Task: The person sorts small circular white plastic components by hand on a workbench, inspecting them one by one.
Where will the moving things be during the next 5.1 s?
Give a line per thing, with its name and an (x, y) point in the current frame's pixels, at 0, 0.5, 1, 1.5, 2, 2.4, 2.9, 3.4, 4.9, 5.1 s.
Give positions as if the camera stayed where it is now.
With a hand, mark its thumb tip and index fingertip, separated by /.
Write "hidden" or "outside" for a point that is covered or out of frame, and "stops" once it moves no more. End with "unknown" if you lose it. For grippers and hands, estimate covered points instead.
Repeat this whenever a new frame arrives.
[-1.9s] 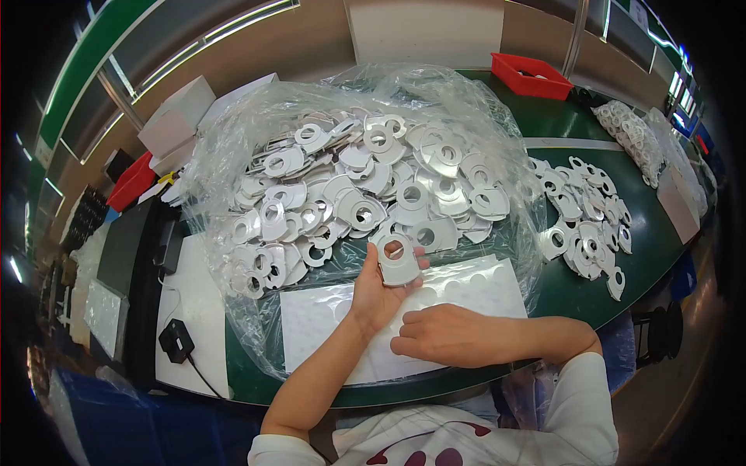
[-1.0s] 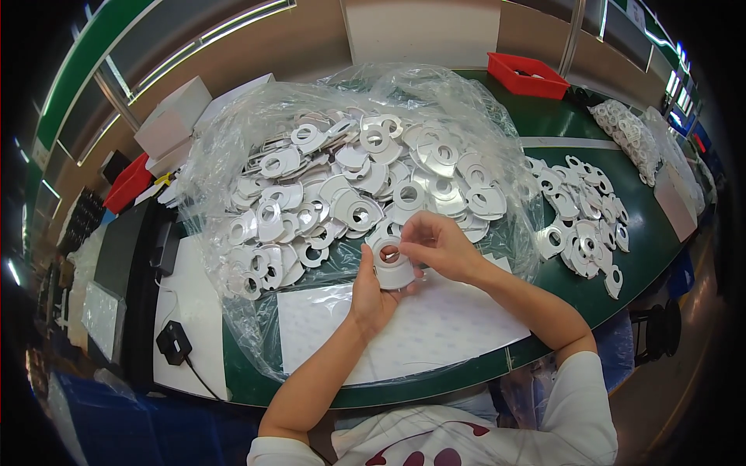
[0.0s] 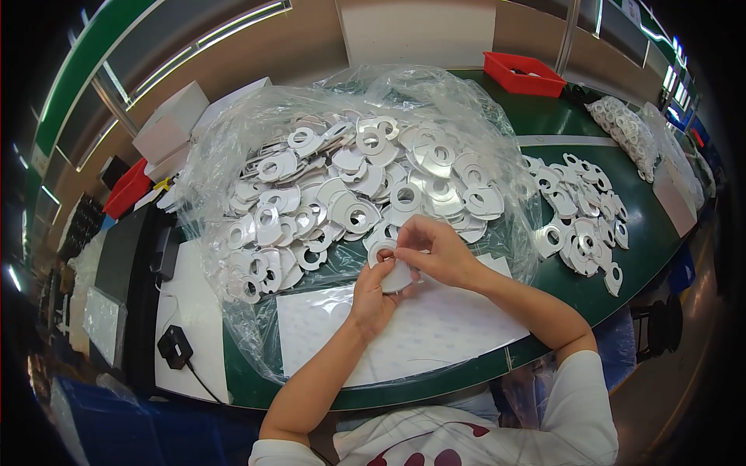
white plastic plate with round hole: (390, 268) (391, 267) (402, 275) (405, 278) (403, 273) hidden hidden hidden hidden hidden
white plastic plate with round hole: hidden hidden hidden hidden hidden hidden hidden (301, 273) (393, 268) (394, 268)
left hand: (390, 259)/(395, 253) (395, 261)/(399, 252) (397, 259)/(405, 244) (365, 250)/(408, 242) (374, 246)/(410, 241) (267, 261)/(253, 258) (272, 268)/(269, 269) (306, 285)/(282, 268) (364, 251)/(399, 257) (363, 250)/(399, 255)
right hand: (400, 255)/(403, 247) (410, 241)/(407, 229) (412, 250)/(417, 250) (417, 276)/(434, 255) (416, 252)/(424, 250) (566, 138)/(568, 133) (407, 355)/(403, 341) (408, 354)/(402, 346) (404, 255)/(403, 238) (404, 256)/(403, 239)

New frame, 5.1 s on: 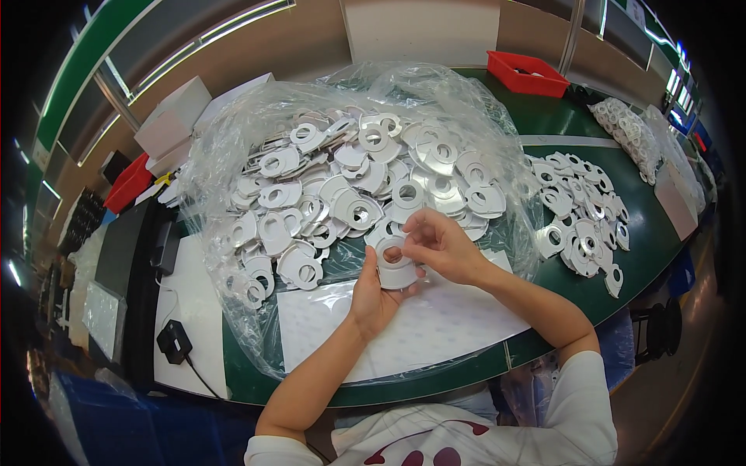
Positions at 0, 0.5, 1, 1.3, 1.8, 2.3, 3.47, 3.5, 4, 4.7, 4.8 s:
white plastic plate with round hole: (396, 263) (395, 263) (397, 265) (397, 266) (401, 268) (413, 276) hidden hidden hidden hidden hidden
white plastic plate with round hole: (303, 270) (303, 270) (303, 270) (303, 270) (303, 270) (303, 270) (301, 269) (301, 271) (305, 256) (377, 261) (382, 261)
left hand: (366, 246)/(402, 251) (366, 245)/(402, 251) (383, 248)/(402, 252) (399, 258)/(404, 254) (408, 261)/(409, 250) (371, 248)/(425, 247) (323, 285)/(305, 281) (316, 291)/(298, 290) (320, 267)/(306, 270) (347, 247)/(379, 246) (352, 245)/(387, 242)
right hand: (407, 251)/(406, 235) (406, 251)/(407, 238) (407, 254)/(409, 244) (409, 256)/(409, 240) (420, 244)/(415, 238) (410, 258)/(427, 251) (550, 149)/(557, 147) (552, 148)/(559, 145) (401, 310)/(409, 288) (415, 321)/(409, 309) (416, 339)/(411, 327)

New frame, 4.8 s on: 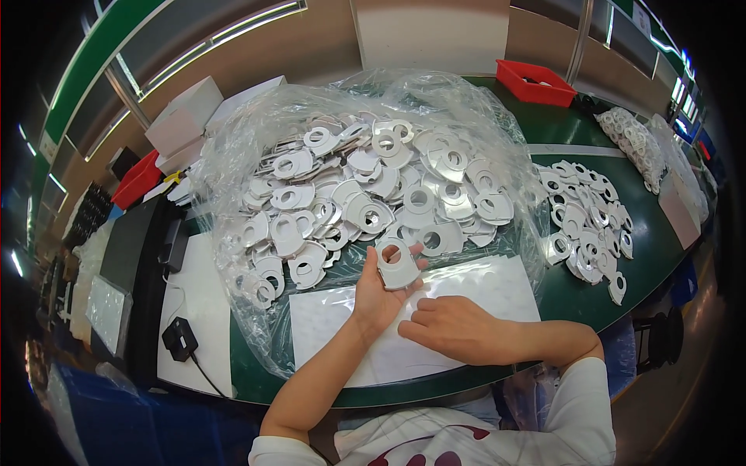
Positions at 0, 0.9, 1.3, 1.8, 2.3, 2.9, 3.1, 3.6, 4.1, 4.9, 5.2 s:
white plastic plate with round hole: (396, 263) (401, 267) (402, 267) (403, 268) (404, 270) (413, 270) (418, 274) (425, 278) (425, 268) hidden hidden
white plastic plate with round hole: (287, 234) (287, 234) (287, 234) (287, 234) (287, 234) (287, 234) (287, 234) (287, 234) (287, 234) (346, 245) (373, 250)
left hand: (366, 247)/(401, 246) (369, 247)/(413, 252) (370, 247)/(413, 252) (369, 247)/(415, 252) (405, 263)/(410, 256) (417, 265)/(413, 241) (395, 253)/(415, 239) (385, 251)/(419, 242) (382, 243)/(417, 240) (302, 233)/(279, 214) (376, 242)/(385, 229)
right hand: (427, 339)/(423, 327) (414, 253)/(417, 244) (414, 255)/(417, 246) (413, 255)/(417, 248) (420, 262)/(418, 252) (423, 250)/(419, 252) (425, 252)/(431, 252) (432, 276)/(447, 256) (438, 240)/(442, 240) (403, 342)/(399, 324) (411, 333)/(400, 316)

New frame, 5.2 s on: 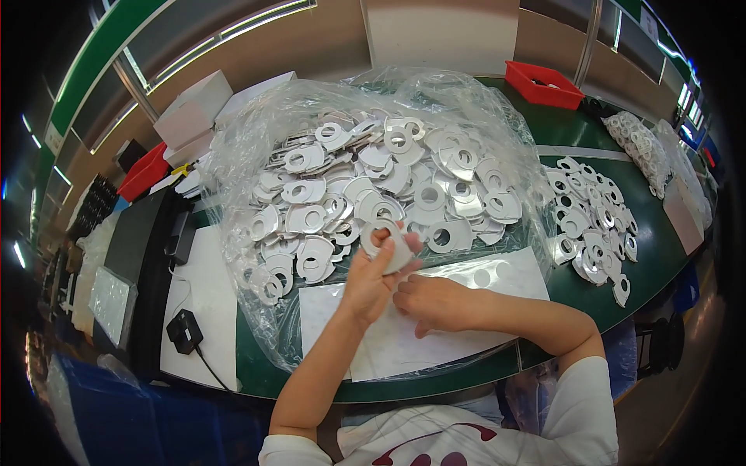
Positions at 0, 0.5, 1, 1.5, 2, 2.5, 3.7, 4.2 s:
white plastic plate with round hole: (386, 245) (405, 255) (404, 254) (405, 255) (408, 256) (406, 257) (408, 258) (419, 267)
left hand: (390, 237)/(398, 225) (374, 237)/(416, 237) (375, 237)/(415, 236) (375, 238)/(414, 236) (379, 235)/(416, 242) (376, 238)/(414, 244) (378, 239)/(416, 244) (382, 239)/(437, 251)
right hand: (420, 328)/(411, 310) (424, 328)/(415, 309) (421, 328)/(414, 311) (424, 333)/(424, 322) (424, 244)/(426, 241) (417, 244)/(420, 246) (423, 236)/(420, 229) (417, 250)/(438, 247)

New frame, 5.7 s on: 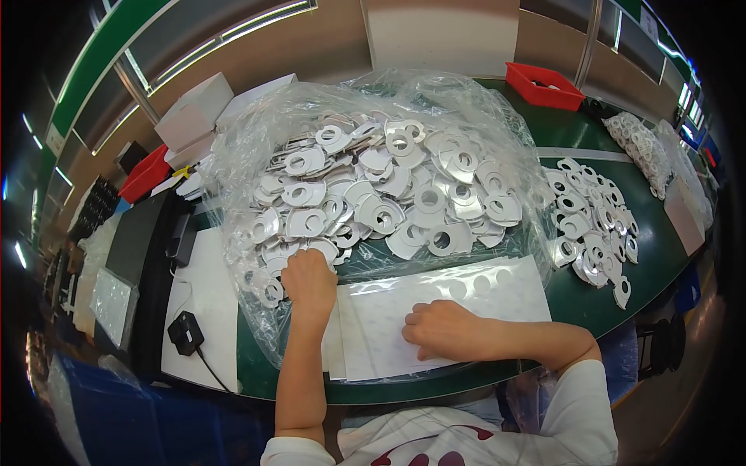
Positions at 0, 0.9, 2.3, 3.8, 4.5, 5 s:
white plastic plate with round hole: hidden (373, 240) (410, 268) (410, 269) (420, 280) (488, 183)
left hand: (326, 270)/(315, 267) (383, 254)/(367, 255) (377, 247)/(417, 249) (376, 247)/(418, 249) (384, 248)/(433, 257) (374, 235)/(383, 227)
right hand: (426, 353)/(423, 340) (430, 350)/(428, 345) (420, 256)/(426, 260) (426, 248)/(428, 239) (416, 269)/(441, 253) (510, 170)/(510, 167)

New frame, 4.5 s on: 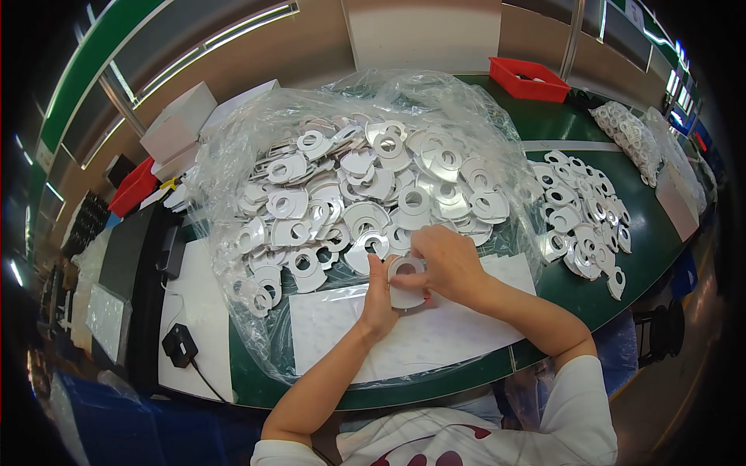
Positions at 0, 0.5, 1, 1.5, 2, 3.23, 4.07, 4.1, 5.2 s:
white plastic plate with round hole: (406, 283) (471, 180) hidden hidden hidden hidden hidden hidden hidden
white plastic plate with round hole: (366, 250) (366, 250) (367, 248) (358, 243) (368, 254) (370, 254) (374, 257) (376, 258) (382, 259)
left hand: (367, 252)/(418, 258) (355, 240)/(364, 231) (374, 266)/(353, 239) (361, 241)/(362, 230) (338, 247)/(365, 253) (340, 247)/(368, 251) (343, 248)/(377, 239) (343, 249)/(377, 240) (350, 248)/(388, 245)
right hand: (400, 272)/(425, 255) (493, 166)/(493, 162) (428, 261)/(425, 253) (406, 312)/(407, 290) (407, 317)/(402, 291) (406, 312)/(407, 289) (400, 289)/(404, 286) (395, 262)/(399, 261) (392, 248)/(394, 247)

